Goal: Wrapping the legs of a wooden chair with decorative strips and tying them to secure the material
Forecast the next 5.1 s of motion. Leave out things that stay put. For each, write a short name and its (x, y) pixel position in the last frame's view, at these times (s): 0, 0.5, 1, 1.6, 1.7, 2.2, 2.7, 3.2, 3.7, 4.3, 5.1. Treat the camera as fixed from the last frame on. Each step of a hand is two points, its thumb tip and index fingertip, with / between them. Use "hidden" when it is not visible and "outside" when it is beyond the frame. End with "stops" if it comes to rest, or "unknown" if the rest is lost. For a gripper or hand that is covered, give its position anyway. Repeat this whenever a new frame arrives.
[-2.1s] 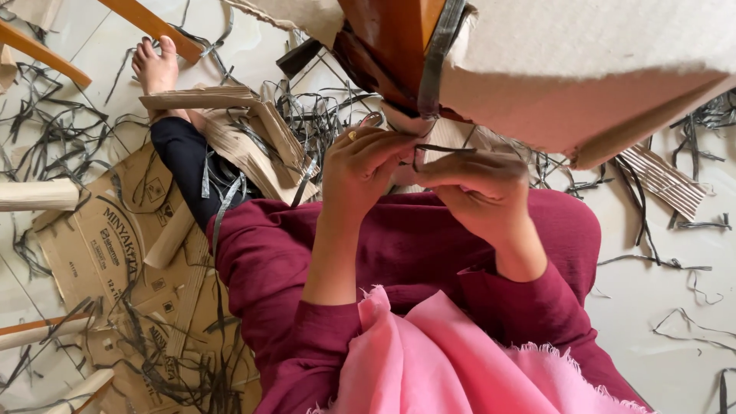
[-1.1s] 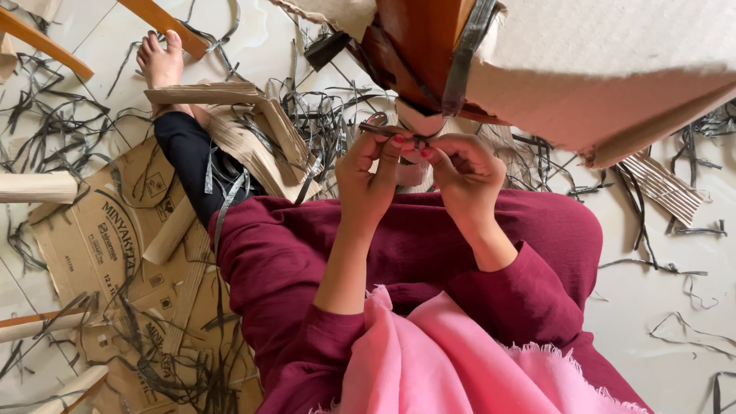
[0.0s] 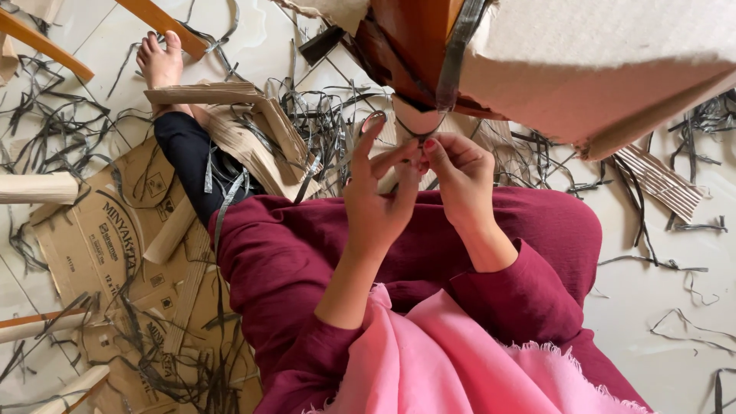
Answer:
black plastic tying strip: hidden hidden hidden (473, 140) (473, 147) (434, 189) (439, 170) (433, 161) (437, 184) (460, 183) (390, 137)
left hand: (409, 169)/(377, 120) (411, 151)/(384, 129) (397, 127)/(381, 142) (416, 241)/(418, 222) (416, 242)/(417, 226) (424, 219)/(425, 205) (406, 184)/(411, 200) (406, 179)/(412, 196) (412, 173)/(416, 191) (396, 177)/(400, 178) (369, 141)/(379, 137)
right hand: (424, 141)/(418, 147) (421, 144)/(425, 147) (444, 141)/(448, 146) (456, 166)/(450, 160) (462, 159)/(459, 164) (453, 175)/(447, 177) (532, 109)/(534, 107) (459, 141)/(457, 152) (459, 200)/(459, 193) (515, 128)/(522, 135) (450, 122)/(452, 129)

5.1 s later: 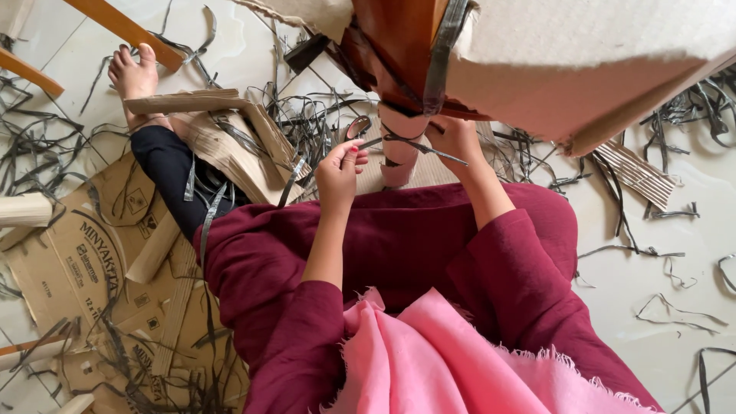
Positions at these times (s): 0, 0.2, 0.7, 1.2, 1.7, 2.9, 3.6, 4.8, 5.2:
black plastic tying strip: (374, 143) (371, 156) (369, 165) (365, 167) (367, 164) (422, 189) (424, 179) (396, 161) (398, 164)
left hand: (352, 147)/(363, 142) (348, 161)/(359, 159) (341, 176)/(350, 178) (337, 179)/(345, 184) (323, 196)/(330, 203) (407, 182)/(412, 166) (419, 172)/(422, 169) (392, 156)/(388, 164) (405, 173)/(403, 172)
right hand: (431, 125)/(433, 132) (424, 143)/(421, 139) (408, 182)/(416, 180) (394, 166)/(411, 177) (380, 160)/(408, 179) (410, 169)/(407, 179) (432, 198)/(429, 201) (417, 169)/(407, 172) (411, 172)/(408, 174)

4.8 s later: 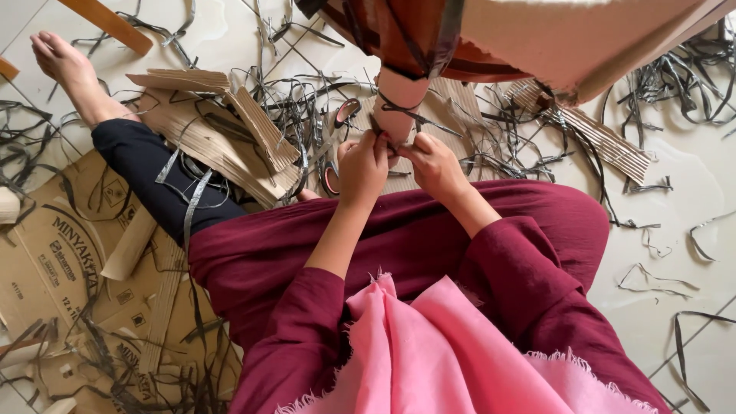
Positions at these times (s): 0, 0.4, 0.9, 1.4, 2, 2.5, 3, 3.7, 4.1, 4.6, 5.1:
black plastic tying strip: (389, 141) (390, 145) (386, 149) (382, 166) (392, 151) (382, 155) (380, 152) (406, 147) (401, 145) stops
left hand: (385, 136)/(381, 144) (396, 154)/(394, 153) (363, 156)/(366, 156) (353, 185)/(345, 190) (389, 152)/(389, 155) (374, 154)/(378, 157) (388, 152)/(386, 153) (402, 153)/(408, 143) (403, 147)/(400, 149) (396, 147)/(394, 150) (398, 176)/(396, 150)
right hand: (409, 148)/(399, 152) (403, 153)/(401, 154) (413, 142)/(411, 147) (416, 123)/(419, 127) (415, 143)/(418, 141) (416, 127)/(416, 129) (411, 136)/(418, 134) (408, 161)/(405, 158) (408, 151)/(406, 149) stops

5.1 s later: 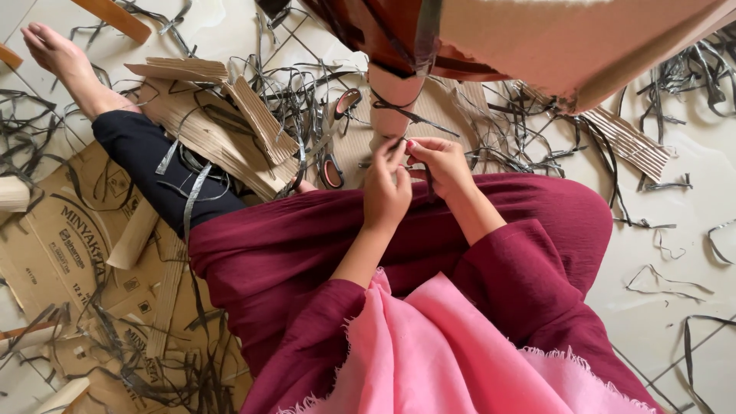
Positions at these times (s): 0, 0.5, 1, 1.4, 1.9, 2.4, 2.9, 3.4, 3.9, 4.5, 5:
black plastic tying strip: hidden hidden hidden hidden (377, 169) (375, 167) (402, 161) (387, 173) (409, 177) (425, 170) (478, 111)
left hand: (400, 169)/(397, 141) (403, 149)/(375, 129) (388, 149)/(364, 141) (386, 157)/(371, 154) (333, 343)/outside (379, 371)/(470, 405) (444, 343)/(507, 342) (405, 171)/(417, 173) (397, 173)/(404, 174) (388, 173)/(394, 176) (374, 178)/(378, 176)
right hand: (410, 143)/(409, 140) (404, 148)/(403, 144) (418, 141)/(414, 135) (419, 151)/(420, 144) (378, 177)/(379, 168) (381, 173)/(381, 177) (447, 161)/(450, 163) (427, 177)/(430, 182) (433, 180)/(433, 181) (460, 162)/(458, 167) (500, 123)/(500, 120)

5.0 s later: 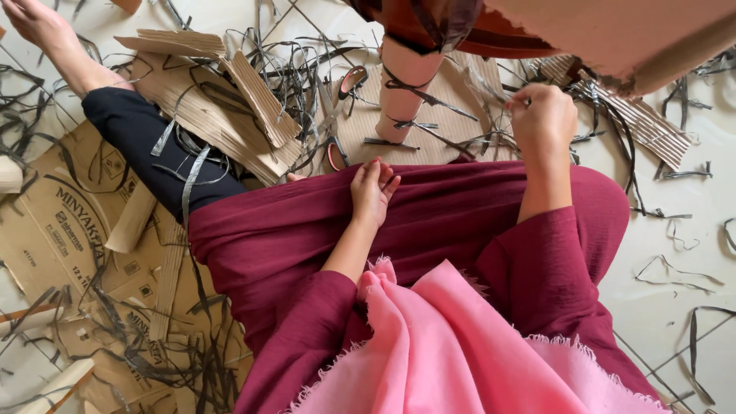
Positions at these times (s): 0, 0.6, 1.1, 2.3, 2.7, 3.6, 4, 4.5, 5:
black plastic tying strip: (489, 91) (435, 87) (380, 133) (407, 149) (392, 146) (394, 147) (388, 141) (398, 136) (408, 150)
left hand: (377, 161)/(381, 159) (366, 120)/(349, 102) (374, 139)/(378, 136) (399, 154)/(406, 151) (389, 141)/(386, 133) (374, 151)/(381, 156) (364, 148)/(372, 158) (389, 137)/(387, 135) (403, 138)/(400, 136)
right hand: (511, 105)/(512, 101) (441, 90)/(437, 88) (429, 112)/(430, 104) (412, 152)/(407, 142) (398, 156)/(394, 158) (415, 148)/(412, 146) (435, 121)/(426, 120) (431, 118)/(426, 115) (430, 133)/(431, 128)

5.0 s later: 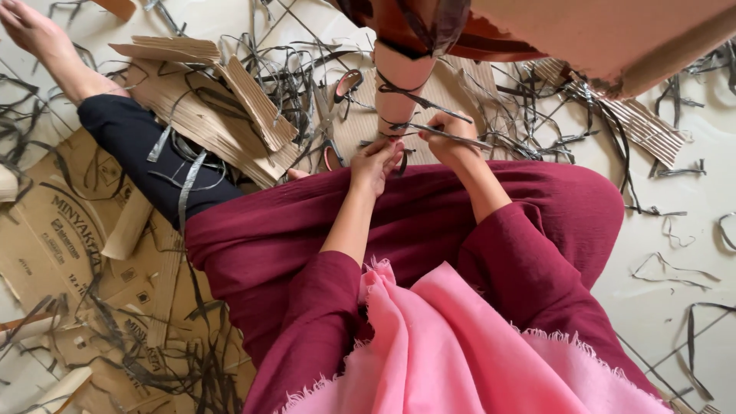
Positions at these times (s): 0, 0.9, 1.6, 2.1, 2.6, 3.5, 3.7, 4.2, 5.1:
black plastic tying strip: (403, 152) (401, 145) (393, 145) (391, 145) (387, 147) (387, 150) (393, 147) (396, 151) (396, 142)
left hand: (397, 140)/(394, 139) (403, 143)/(393, 139) (393, 148)/(388, 141) (389, 148)/(386, 142) (386, 146)/(385, 143) (391, 148)/(389, 146) (391, 145)/(391, 147) (386, 144)/(388, 151) (368, 138)/(370, 139)
right hand: (424, 135)/(425, 130) (412, 148)/(405, 144) (403, 146)/(397, 137) (392, 145)/(402, 139) (391, 146)/(406, 134) (388, 150)/(402, 136) (398, 143)/(406, 151) (405, 156)/(404, 162) (424, 140)/(415, 142)

